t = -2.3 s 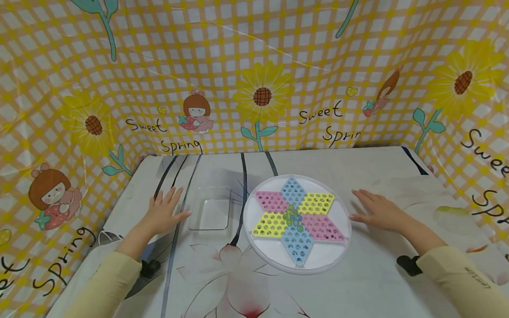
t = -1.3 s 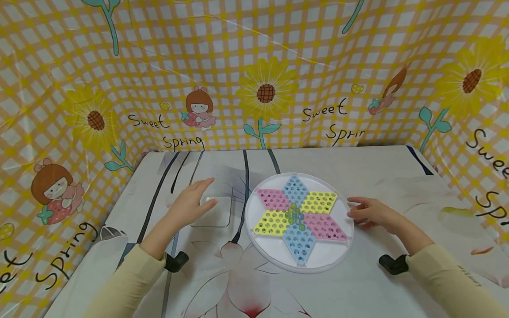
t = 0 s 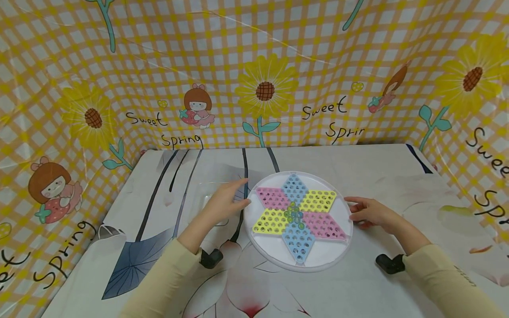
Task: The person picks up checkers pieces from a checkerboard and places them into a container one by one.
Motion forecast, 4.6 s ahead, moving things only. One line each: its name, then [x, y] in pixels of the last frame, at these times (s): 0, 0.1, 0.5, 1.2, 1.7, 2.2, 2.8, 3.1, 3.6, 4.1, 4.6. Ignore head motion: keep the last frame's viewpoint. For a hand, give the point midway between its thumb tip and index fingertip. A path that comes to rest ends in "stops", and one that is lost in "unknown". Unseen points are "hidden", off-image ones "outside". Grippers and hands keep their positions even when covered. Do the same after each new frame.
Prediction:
green glass marble: hidden hidden hidden hidden hidden [287, 212] [286, 212] [286, 211] [284, 204] [266, 194] [245, 187]
left hand: [263, 189] [266, 190] [278, 197] [295, 210] [299, 212] [300, 213] [299, 213] [298, 214] [295, 208] [280, 196] [258, 188]

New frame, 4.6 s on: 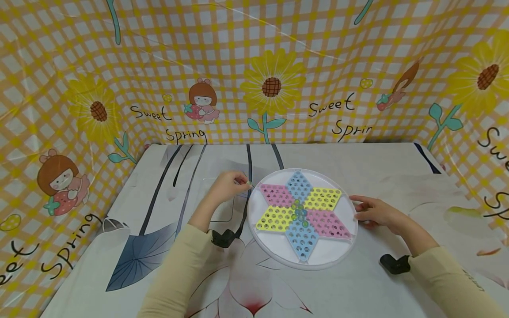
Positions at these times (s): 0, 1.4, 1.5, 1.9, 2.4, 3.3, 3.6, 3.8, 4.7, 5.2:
green glass marble: [250, 185] [212, 191] [212, 191] [228, 209] stops
left hand: [263, 185] [227, 191] [227, 191] [226, 191] [231, 188] [267, 187] [278, 191] [287, 196] [306, 215] [307, 217]

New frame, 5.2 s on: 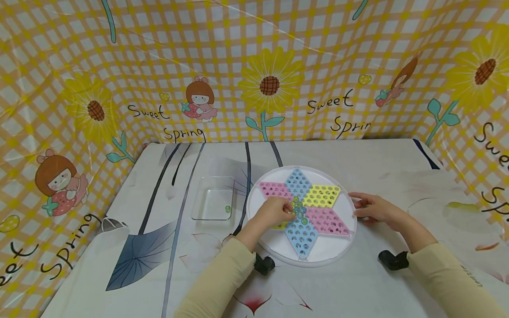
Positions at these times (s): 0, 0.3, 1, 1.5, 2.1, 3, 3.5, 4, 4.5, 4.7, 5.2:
yellow-green glass marble: hidden hidden [292, 210] [288, 203] [260, 189] [216, 182] [203, 182] [199, 185] [217, 201] stops
left hand: [306, 215] [306, 215] [305, 214] [299, 204] [275, 191] [237, 183] [224, 183] [219, 186] [220, 187] [220, 187] [226, 184]

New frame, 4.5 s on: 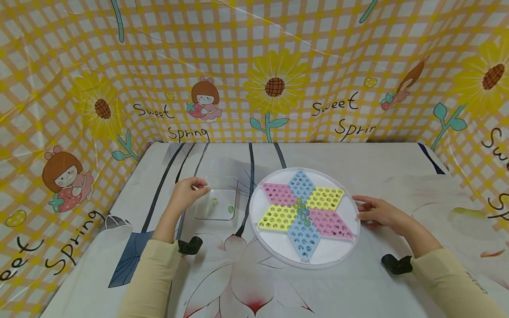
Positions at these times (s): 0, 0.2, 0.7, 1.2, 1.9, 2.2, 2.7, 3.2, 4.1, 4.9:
left hand: [223, 187] [223, 187] [229, 184] [257, 183] [294, 189] [303, 193] [309, 200] [309, 205] [308, 207] [302, 201]

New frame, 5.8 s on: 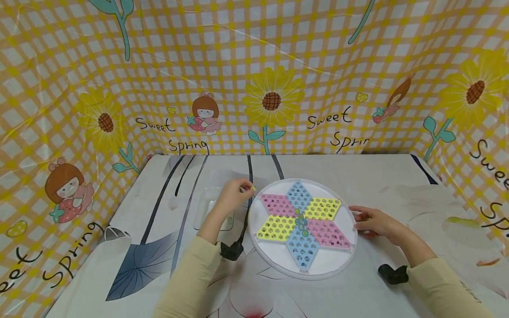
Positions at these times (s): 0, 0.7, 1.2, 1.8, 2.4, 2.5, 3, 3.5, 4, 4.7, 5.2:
yellow-green glass marble: [253, 189] [229, 189] [214, 194] [206, 198] [231, 205] stops
left hand: [268, 190] [244, 190] [230, 194] [222, 200] [222, 199] [223, 197] [250, 193] [277, 195] [296, 204] [309, 218] [310, 221]

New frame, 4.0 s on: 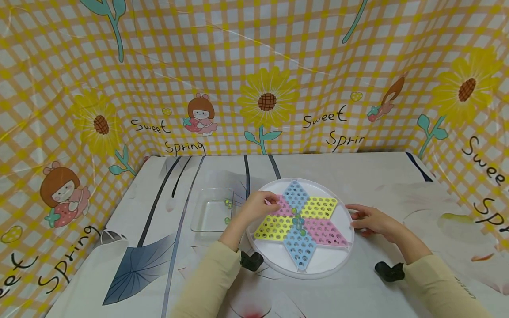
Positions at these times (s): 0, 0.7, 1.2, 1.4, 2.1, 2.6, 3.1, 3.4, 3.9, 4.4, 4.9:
blue-green glass marble: hidden hidden hidden [294, 218] [293, 217] [287, 210] [271, 202] [259, 198] [241, 198] [224, 199] [213, 199]
left hand: [293, 203] [306, 217] [307, 220] [307, 220] [305, 219] [299, 211] [284, 202] [274, 199] [256, 198] [238, 199] [227, 201]

